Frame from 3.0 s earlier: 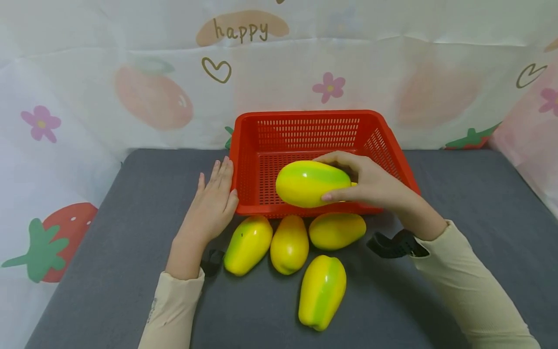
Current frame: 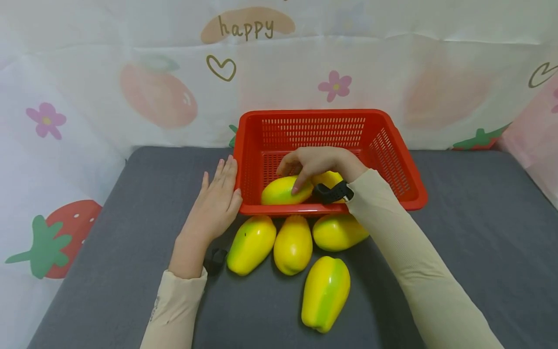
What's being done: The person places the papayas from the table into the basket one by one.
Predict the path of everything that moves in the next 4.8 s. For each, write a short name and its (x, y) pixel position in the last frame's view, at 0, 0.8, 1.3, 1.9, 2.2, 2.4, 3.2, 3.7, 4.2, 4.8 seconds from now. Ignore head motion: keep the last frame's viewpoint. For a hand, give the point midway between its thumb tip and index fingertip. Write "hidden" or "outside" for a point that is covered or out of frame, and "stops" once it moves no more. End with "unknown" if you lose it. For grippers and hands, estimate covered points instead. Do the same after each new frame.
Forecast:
right hand: (281, 183) (280, 179) (291, 176) (311, 192) (327, 203) (336, 214) (358, 230) (363, 227) (356, 218) (357, 222)

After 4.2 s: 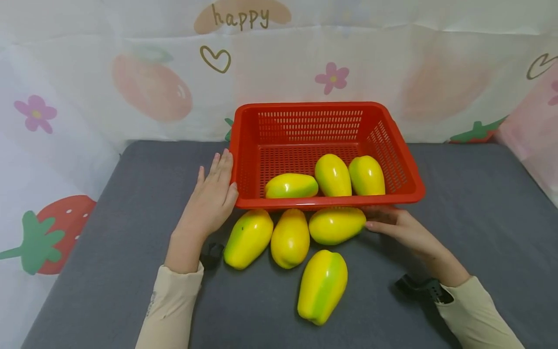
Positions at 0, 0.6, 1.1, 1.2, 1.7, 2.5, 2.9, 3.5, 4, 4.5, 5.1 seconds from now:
yellow-green papaya: (337, 226) (337, 226) (337, 228) (337, 229) (338, 229) (347, 228) (352, 232) (348, 233) (354, 233) stops
right hand: (354, 213) (354, 217) (351, 219) (351, 220) (345, 223) (348, 224) (352, 224) (339, 223) (343, 223) stops

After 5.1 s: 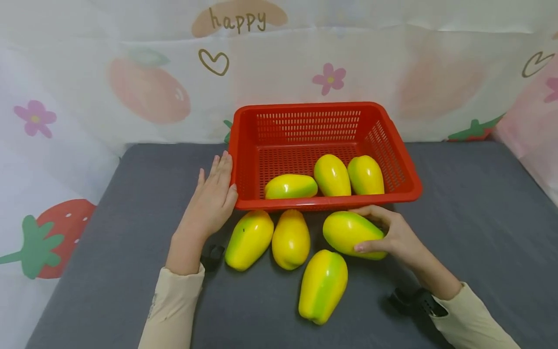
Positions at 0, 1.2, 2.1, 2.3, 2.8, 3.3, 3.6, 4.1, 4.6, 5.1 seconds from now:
yellow-green papaya: (354, 235) (342, 199) (305, 152) (300, 147) (289, 140) (286, 142) (285, 143) (283, 153) (284, 153) (290, 164)
right hand: (343, 225) (331, 191) (293, 149) (289, 144) (279, 138) (273, 141) (272, 142) (272, 151) (273, 152) (275, 154)

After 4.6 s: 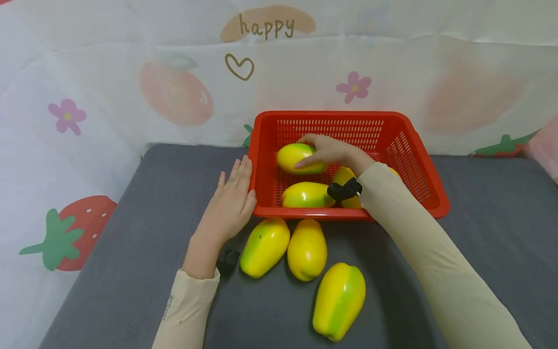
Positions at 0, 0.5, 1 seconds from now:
yellow-green papaya: (302, 159) (307, 170) (310, 169)

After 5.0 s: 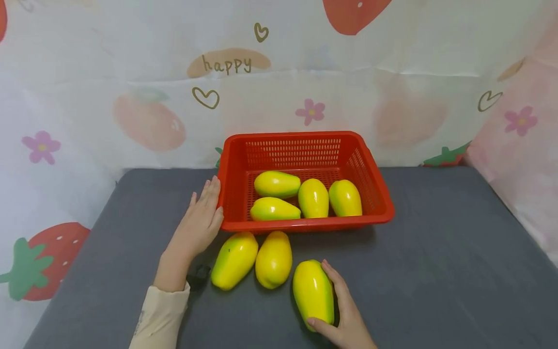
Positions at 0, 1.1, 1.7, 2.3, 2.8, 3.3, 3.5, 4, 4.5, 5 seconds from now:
yellow-green papaya: (313, 295) (312, 288) (314, 288) (321, 273) (320, 260) (325, 236) (327, 222) (331, 194) (332, 176) (328, 165)
right hand: (308, 277) (310, 276) (313, 274) (320, 263) (320, 251) (326, 228) (328, 217) (330, 190) (330, 172) (326, 162)

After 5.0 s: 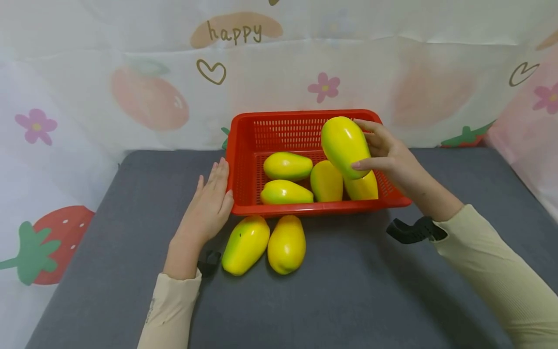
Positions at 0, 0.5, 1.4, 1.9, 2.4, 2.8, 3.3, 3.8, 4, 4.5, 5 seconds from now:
yellow-green papaya: (345, 147) (342, 138) (339, 124) (335, 135) (334, 149) stops
right hand: (342, 144) (338, 135) (333, 122) (329, 131) (325, 143) (326, 147) (330, 148) (332, 148) (332, 147) (331, 139) (326, 140)

